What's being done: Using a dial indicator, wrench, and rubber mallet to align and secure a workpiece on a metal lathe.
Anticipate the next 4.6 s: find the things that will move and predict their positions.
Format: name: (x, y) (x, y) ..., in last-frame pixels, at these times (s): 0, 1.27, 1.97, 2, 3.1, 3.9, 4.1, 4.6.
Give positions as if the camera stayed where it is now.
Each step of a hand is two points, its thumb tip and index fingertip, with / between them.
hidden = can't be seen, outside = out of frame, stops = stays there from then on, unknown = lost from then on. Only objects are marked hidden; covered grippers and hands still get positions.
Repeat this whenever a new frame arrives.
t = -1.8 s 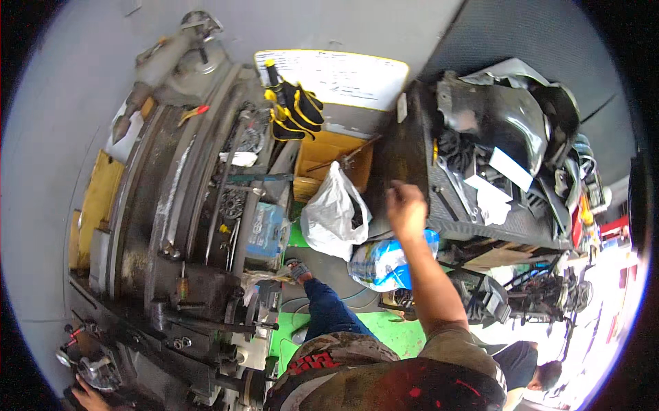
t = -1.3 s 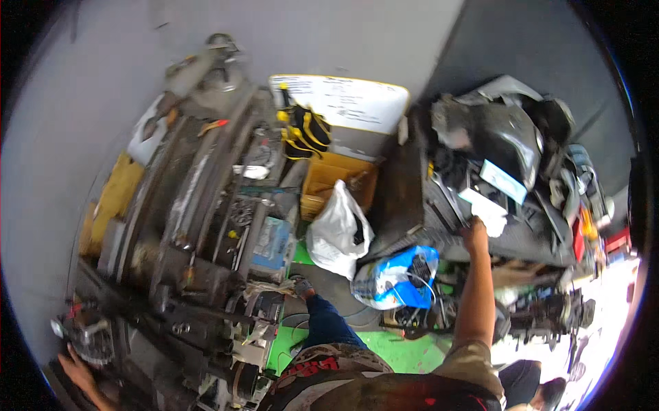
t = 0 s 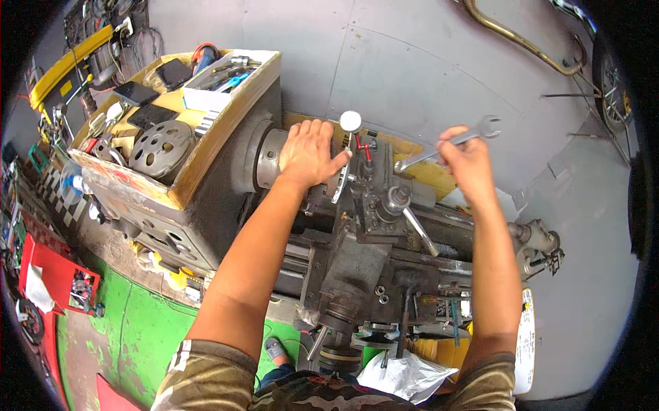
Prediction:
steel combination wrench: (448, 145) (376, 163) (376, 144) (376, 143) (487, 408) outside hidden hidden
left hand: (346, 152)/(325, 132) (345, 154)/(325, 130) (343, 154)/(322, 131) (343, 154)/(322, 131) (316, 127)/(300, 103) (318, 134)/(300, 109) (333, 141)/(317, 115) (339, 149)/(322, 126)
right hand: (441, 143)/(443, 140) (369, 174)/(375, 167) (367, 145)/(371, 148) (367, 144)/(370, 148) outside outside (493, 405)/(497, 402) (391, 322)/(409, 311)

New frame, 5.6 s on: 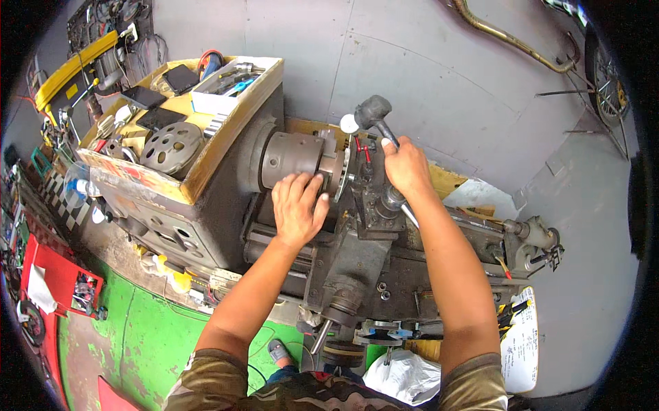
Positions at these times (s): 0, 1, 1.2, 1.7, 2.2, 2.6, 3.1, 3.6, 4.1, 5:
black rubber mallet: (384, 128) (388, 129) (387, 128) (389, 130) (384, 134) (386, 132) (387, 132) (382, 133) (371, 148) (387, 129)
left hand: (323, 197)/(319, 177) (327, 190)/(321, 171) (316, 223)/(311, 218) (306, 144)/(296, 145) (338, 147)/(331, 125) (336, 156)/(329, 131) (339, 176)/(326, 145) stops
right hand: (385, 141)/(397, 148) (393, 142)/(402, 147) (391, 143)/(401, 148) (393, 146)/(401, 150) (390, 148)/(397, 148) (392, 147)/(399, 149) (392, 146)/(398, 144) (386, 149)/(391, 146) (379, 156)/(382, 152) (384, 149)/(392, 141)

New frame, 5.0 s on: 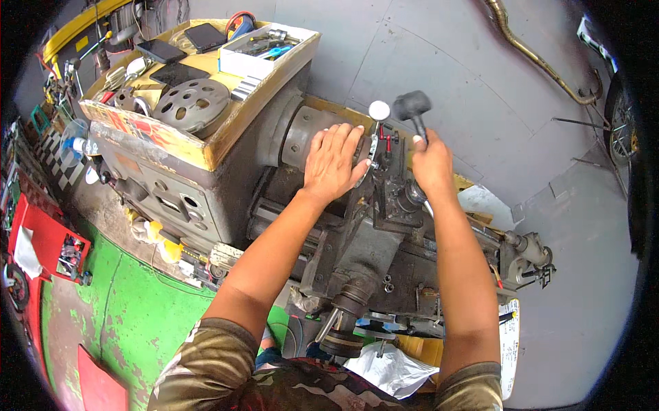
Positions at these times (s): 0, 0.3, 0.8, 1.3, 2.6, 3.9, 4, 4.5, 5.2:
black rubber mallet: (418, 122) (400, 135) (399, 138) (401, 138) (418, 123) stops
left hand: (367, 161)/(359, 126) (367, 161)/(359, 126) (367, 161)/(360, 126) (367, 163)/(360, 127) (335, 196)/(337, 180) (346, 173)/(336, 174) (342, 149)/(333, 151) (366, 132)/(360, 111) (325, 177)/(314, 184)
right hand: (413, 141)/(420, 134) (415, 139)/(422, 132) (404, 147)/(407, 143) (408, 149)/(410, 140) (419, 139)/(425, 140) (419, 140)/(426, 134) stops

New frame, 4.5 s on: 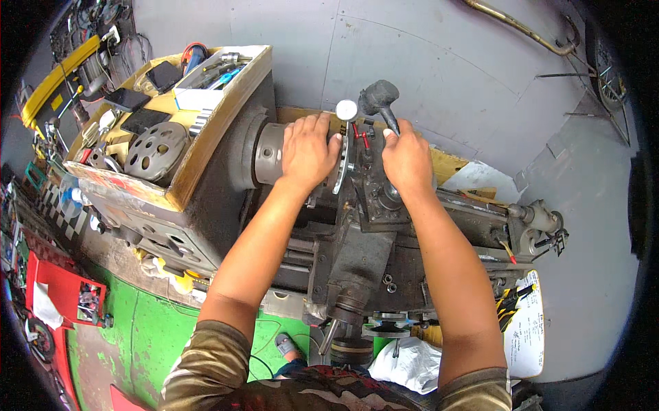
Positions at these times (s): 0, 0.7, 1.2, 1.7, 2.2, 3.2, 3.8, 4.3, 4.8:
black rubber mallet: (388, 115) (388, 114) (388, 115) (388, 116) (387, 118) (391, 112) (373, 130) (387, 116) (385, 117)
left hand: (335, 135)/(326, 115) (301, 191)/(292, 199) (320, 111)/(310, 109) (333, 130)/(325, 114) (338, 160)/(327, 113) (336, 172)/(326, 123) unknown

